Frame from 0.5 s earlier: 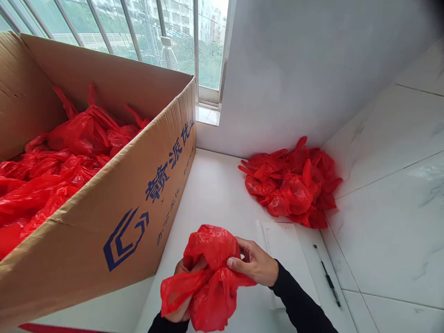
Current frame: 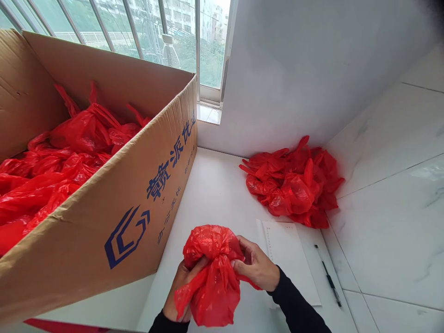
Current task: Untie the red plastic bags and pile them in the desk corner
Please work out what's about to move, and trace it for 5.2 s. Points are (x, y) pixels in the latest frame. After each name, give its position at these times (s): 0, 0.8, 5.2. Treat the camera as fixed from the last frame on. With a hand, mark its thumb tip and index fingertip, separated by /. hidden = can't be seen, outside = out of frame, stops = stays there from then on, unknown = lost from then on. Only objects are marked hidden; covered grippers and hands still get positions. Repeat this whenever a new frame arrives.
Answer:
knotted red plastic bag: (212, 273) (217, 251) hidden
left hand: (210, 255)/(216, 247) (217, 262)/(215, 239) (201, 234)/(218, 235)
right hand: (233, 262)/(227, 248) (234, 254)/(228, 236) (266, 186)/(261, 185)

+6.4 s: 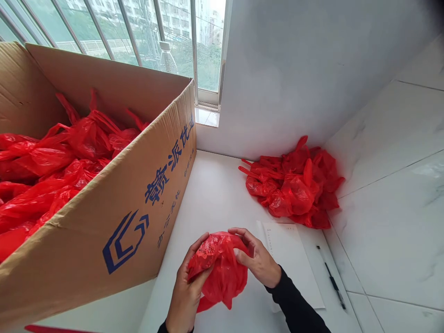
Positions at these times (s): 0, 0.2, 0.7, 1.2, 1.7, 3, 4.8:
knotted red plastic bag: (221, 266) (221, 272) (224, 275) (217, 273) (220, 269) (215, 265) (239, 278)
left hand: (213, 257)/(206, 234) (210, 252)/(211, 239) (219, 257)/(218, 251) (206, 250)/(210, 243) (216, 259)/(217, 244) (206, 264)/(212, 246) (231, 295)/(228, 259)
right hand: (236, 251)/(229, 233) (243, 241)/(230, 233) (233, 248)/(226, 249) (235, 255)/(230, 242) (241, 253)/(236, 231) (237, 267)/(224, 252) unknown

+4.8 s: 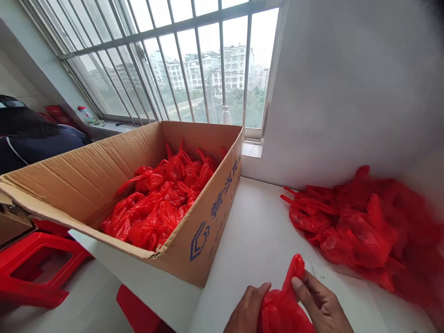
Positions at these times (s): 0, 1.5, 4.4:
knotted red plastic bag: (284, 310) (283, 297) hidden
knotted red plastic bag: (307, 216) (307, 216) (278, 232)
left hand: (276, 324)/(272, 284) (238, 299)/(239, 310) unknown

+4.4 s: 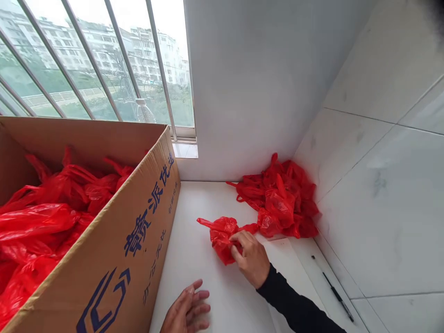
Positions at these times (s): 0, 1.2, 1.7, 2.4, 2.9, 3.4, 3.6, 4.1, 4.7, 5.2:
knotted red plastic bag: (225, 238) (223, 320) (222, 316) (222, 315) (226, 312) (226, 312) (226, 310) (222, 310) (216, 307) (221, 308)
right hand: (236, 244)/(231, 242) (228, 281)/(225, 288) (229, 277)/(224, 290) (232, 275)/(229, 296) (234, 284)/(228, 297) (232, 296)/(225, 286) (234, 285)/(225, 278) (227, 299)/(219, 289) (227, 300)/(219, 283) (226, 309)/(216, 300)

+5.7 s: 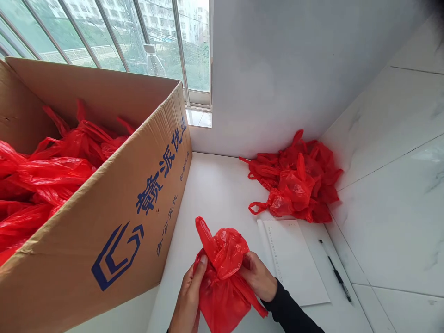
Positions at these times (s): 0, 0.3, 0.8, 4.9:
left hand: (207, 257)/(215, 245) (204, 257)/(214, 247) (221, 270)/(222, 255) unknown
right hand: (231, 265)/(222, 261) (230, 263)/(222, 255) (224, 274)/(222, 264) (277, 206)/(268, 208)

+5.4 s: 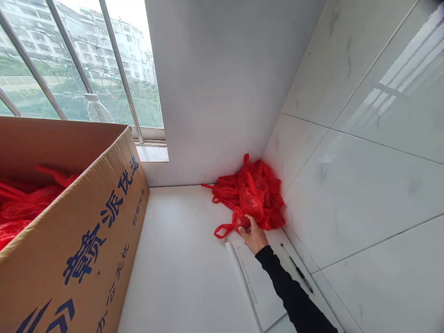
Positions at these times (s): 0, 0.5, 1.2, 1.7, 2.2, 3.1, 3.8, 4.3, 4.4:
red plastic bag with looped handle: (241, 220) (220, 240) (201, 303) (201, 304) (199, 316) (200, 321) (198, 325) outside (199, 331)
red plastic bag with pointed handles: (251, 202) (232, 217) stops
right hand: (241, 227)/(243, 218) (229, 251)/(229, 247) (210, 294)/(207, 270) (215, 285)/(213, 261) (207, 297)/(206, 294) (210, 294)/(211, 298) (205, 303)/(205, 305) (205, 317)/(203, 301) (206, 307)/(206, 306)

